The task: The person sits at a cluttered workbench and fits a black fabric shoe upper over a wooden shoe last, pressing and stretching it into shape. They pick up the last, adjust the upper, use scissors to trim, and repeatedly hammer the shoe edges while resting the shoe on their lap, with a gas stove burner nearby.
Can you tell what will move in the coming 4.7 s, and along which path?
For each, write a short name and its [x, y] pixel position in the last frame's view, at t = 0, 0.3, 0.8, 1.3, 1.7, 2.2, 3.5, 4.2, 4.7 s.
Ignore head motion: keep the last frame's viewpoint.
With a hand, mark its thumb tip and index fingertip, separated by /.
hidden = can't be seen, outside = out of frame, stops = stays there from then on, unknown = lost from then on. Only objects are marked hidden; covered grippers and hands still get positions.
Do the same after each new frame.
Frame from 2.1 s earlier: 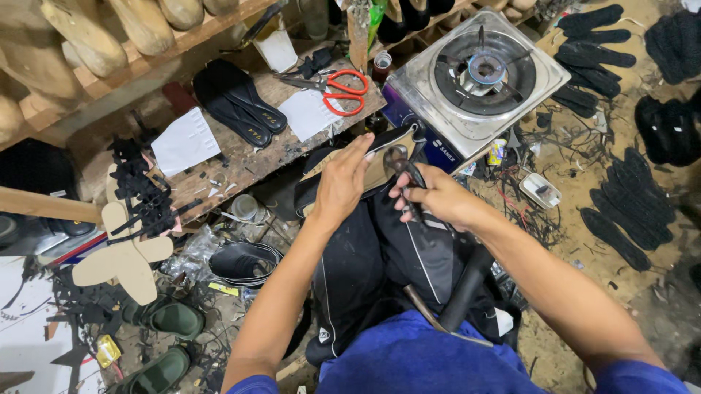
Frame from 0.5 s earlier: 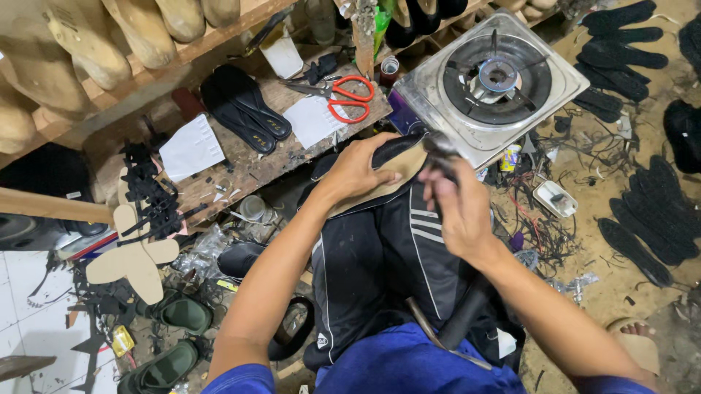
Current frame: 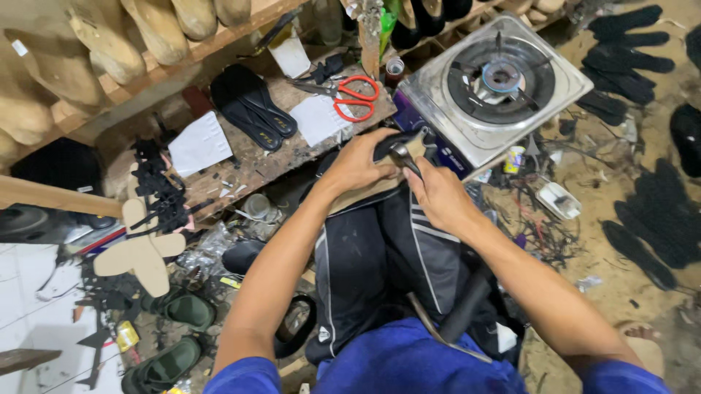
black shoe upper on wooden last: [378, 170] [346, 136] [353, 197] [351, 225] [348, 205] [351, 206] [358, 185] [375, 192] [355, 169]
dark metal lasting pincers: [407, 164] [444, 171] [381, 231] [396, 261] [402, 262] [389, 249] [369, 206] [377, 290] [377, 290]
left hand: [403, 172]/[408, 131] [354, 136]/[307, 107] [320, 233]/[307, 208] [331, 273]/[326, 256] [330, 255]/[323, 238] [326, 259]/[322, 237] [331, 229]/[320, 187] [324, 242]/[331, 213] [356, 192]/[353, 170]
right hand: [406, 173]/[413, 174] [440, 172]/[435, 177] [369, 270]/[366, 254] [371, 311]/[383, 298] [375, 296]/[373, 283] [365, 286]/[375, 274] [356, 234]/[366, 223] [413, 179]/[419, 146] [386, 244]/[394, 213]

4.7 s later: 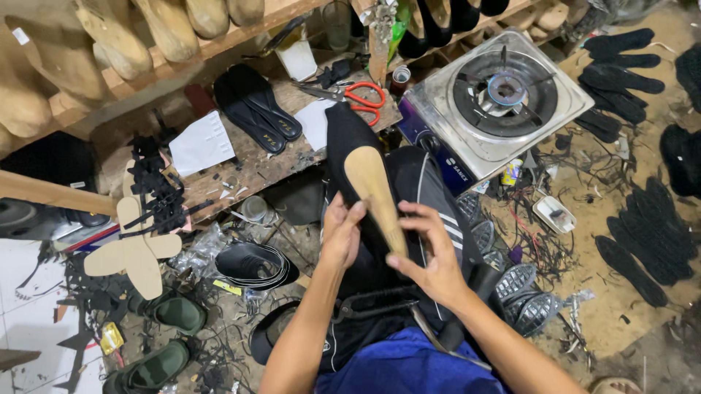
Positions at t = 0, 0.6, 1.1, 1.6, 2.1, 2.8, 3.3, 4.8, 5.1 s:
black shoe upper on wooden last: [365, 181] [380, 173] [416, 194] [435, 220] [538, 109] [534, 85] [397, 221] [449, 151] [450, 153]
dark metal lasting pincers: [372, 304] [372, 304] [372, 304] [372, 304] [396, 310] [386, 323] [396, 320] [520, 135] [505, 137]
left hand: [364, 204]/[361, 180] [378, 192]/[379, 174] [361, 194]/[368, 175] [428, 185]/[421, 158] [395, 319]/[402, 301] [390, 299]/[400, 284] [365, 179]/[372, 165] [465, 155]/[473, 128] [471, 158]/[476, 130]
right hand: [395, 259]/[404, 228] [431, 208]/[428, 204] [436, 216]/[427, 196] [449, 223]/[413, 222] [565, 98]/[556, 95] [541, 88]/[554, 73] [443, 226]/[418, 229] [483, 150]/[499, 143] [482, 156]/[494, 147]

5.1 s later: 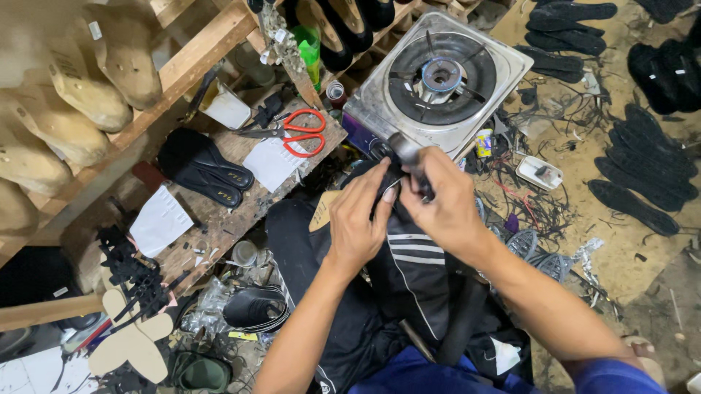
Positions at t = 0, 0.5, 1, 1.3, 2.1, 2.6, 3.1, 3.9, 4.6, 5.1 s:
black shoe upper on wooden last: [367, 192] [366, 193] [371, 191] [372, 191] [357, 197] [351, 205] [346, 211] [361, 211] [361, 222] [364, 225]
dark metal lasting pincers: [413, 164] [421, 203] [411, 195] [424, 203] [397, 195] [380, 199] [378, 192] [387, 183] [393, 195] [404, 200]
left hand: [391, 190]/[385, 161] [382, 193]/[380, 164] [390, 192]/[384, 152] [391, 195]/[390, 157] [376, 195]/[364, 157] [367, 201]/[356, 160] [354, 196]/[348, 156] [362, 181]/[361, 161] [366, 182]/[374, 168] [371, 187]/[381, 174]
right hand: [404, 183]/[412, 171] [429, 227]/[412, 227] [403, 205]/[398, 212] [424, 207]/[422, 215] [387, 211]/[394, 212] [411, 221]/[408, 207] [400, 203]/[398, 189] [417, 202]/[417, 189] [399, 219]/[416, 204] [402, 214]/[411, 201]

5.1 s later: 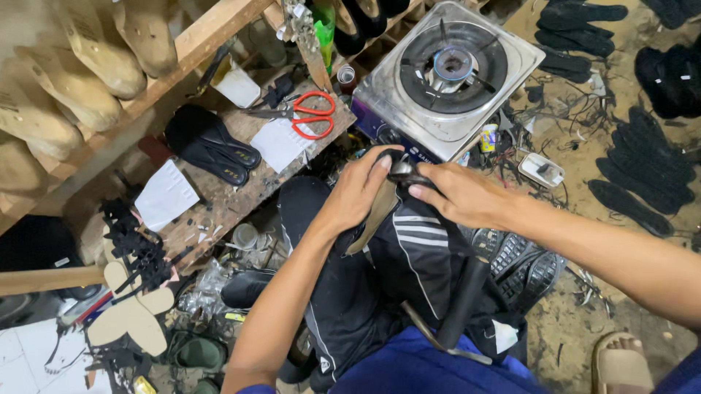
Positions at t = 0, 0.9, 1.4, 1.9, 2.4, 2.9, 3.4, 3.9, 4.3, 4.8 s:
black shoe upper on wooden last: [376, 199] [365, 233] [374, 241] [374, 242] [377, 244] [376, 246] [375, 245] [354, 240] [340, 219] [360, 251]
dark metal lasting pincers: [413, 181] [396, 340] [396, 340] [396, 340] [396, 340] [396, 340] [396, 340] [396, 340] [379, 348] [386, 274]
black-handled hammer with curved metal head: [458, 314] [457, 315] [459, 228] [386, 196] [406, 217] [398, 205] [382, 202] [453, 329] [451, 357] [451, 357]
left hand: [385, 162]/[395, 151] [342, 169]/[355, 149] [373, 207]/[373, 181] [372, 204]/[366, 180] [373, 206]/[369, 184] [372, 205]/[367, 182] [370, 206]/[361, 177] [352, 220]/[344, 200] [334, 195]/[323, 176] [331, 224]/[331, 196]
right hand: [413, 191]/[421, 180] [475, 317]/[455, 295] [468, 257]/[458, 225] [386, 217]/[387, 199] [389, 231]/[395, 218] [391, 228]/[394, 209] [392, 210]/[394, 206] [476, 297]/[478, 297] [386, 350]/[383, 330] [397, 284]/[377, 267]

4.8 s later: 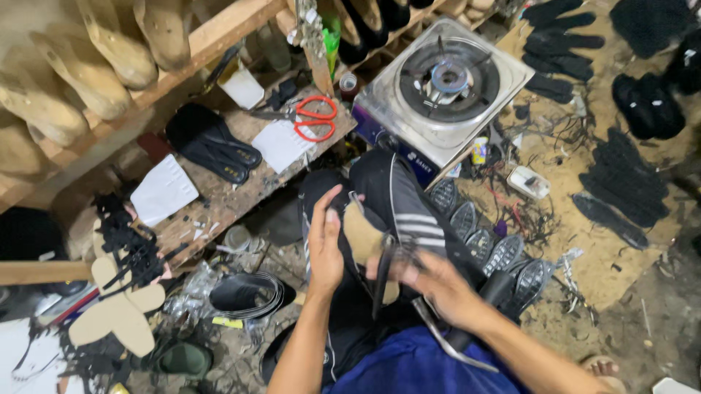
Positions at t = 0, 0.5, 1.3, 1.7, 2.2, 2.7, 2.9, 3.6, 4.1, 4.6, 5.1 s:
black shoe upper on wooden last: [366, 241] [373, 260] [377, 252] [345, 196] [345, 193] [312, 193] [324, 189] [325, 188] [327, 194] [329, 205] [318, 200]
dark metal lasting pincers: [388, 268] [395, 207] [393, 201] [387, 213] [378, 189] [341, 185] [341, 173] [347, 186] [345, 197] [343, 213] [342, 185]
left hand: [339, 213]/[339, 187] [347, 231]/[354, 208] [374, 232]/[363, 203] [355, 189]/[341, 154] [356, 199]/[344, 163] [284, 179]/[298, 145] [297, 176]/[307, 146] [307, 177]/[300, 127] [310, 187]/[303, 137] [316, 199]/[310, 155] [312, 202]/[303, 155]
right hand: [403, 272]/[383, 256] [372, 234]/[388, 221] [380, 225]/[385, 216] [399, 245]/[381, 238] [399, 230]/[396, 208] [334, 209]/[334, 189] [371, 199]/[362, 180] [354, 199]/[361, 181] [355, 215]/[361, 197] [352, 228]/[365, 214] [330, 204]/[336, 188]

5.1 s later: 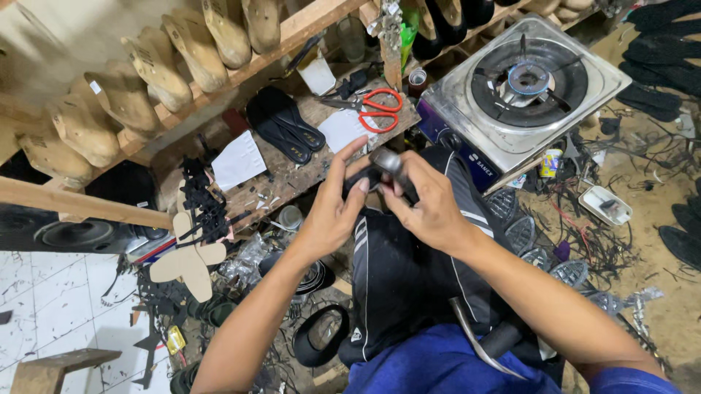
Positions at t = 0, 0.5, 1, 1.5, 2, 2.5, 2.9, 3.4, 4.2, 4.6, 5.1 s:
black shoe upper on wooden last: [372, 184] [377, 191] [375, 193] [377, 197] [373, 199] [365, 196] [413, 222] [418, 214] [415, 217] [418, 221] [419, 228]
dark metal lasting pincers: [396, 175] [402, 223] [385, 227] [383, 233] [384, 239] [401, 318] [400, 325] stops
black-handled hammer with curved metal head: [498, 340] [498, 340] [498, 340] [498, 340] [498, 340] [498, 340] [508, 333] [554, 150] [482, 154] [496, 172] [445, 176]
left hand: [367, 185]/[365, 140] [360, 194]/[357, 146] [364, 201]/[364, 162] [364, 212]/[363, 177] [356, 220]/[353, 187] [345, 214]/[349, 182] [421, 186]/[417, 171] [384, 139]/[429, 161] [382, 141]/[428, 163] [384, 142]/[428, 163] [389, 144]/[428, 169]
right hand: [383, 190]/[391, 175] [419, 239]/[413, 228] [408, 238]/[404, 225] [386, 244]/[399, 231] [379, 258]/[389, 262] [425, 328]/[415, 303] [539, 333]/[504, 308] [545, 188]/[539, 175] [458, 193]/[458, 192] [464, 186]/[459, 196] [443, 218]/[449, 194]

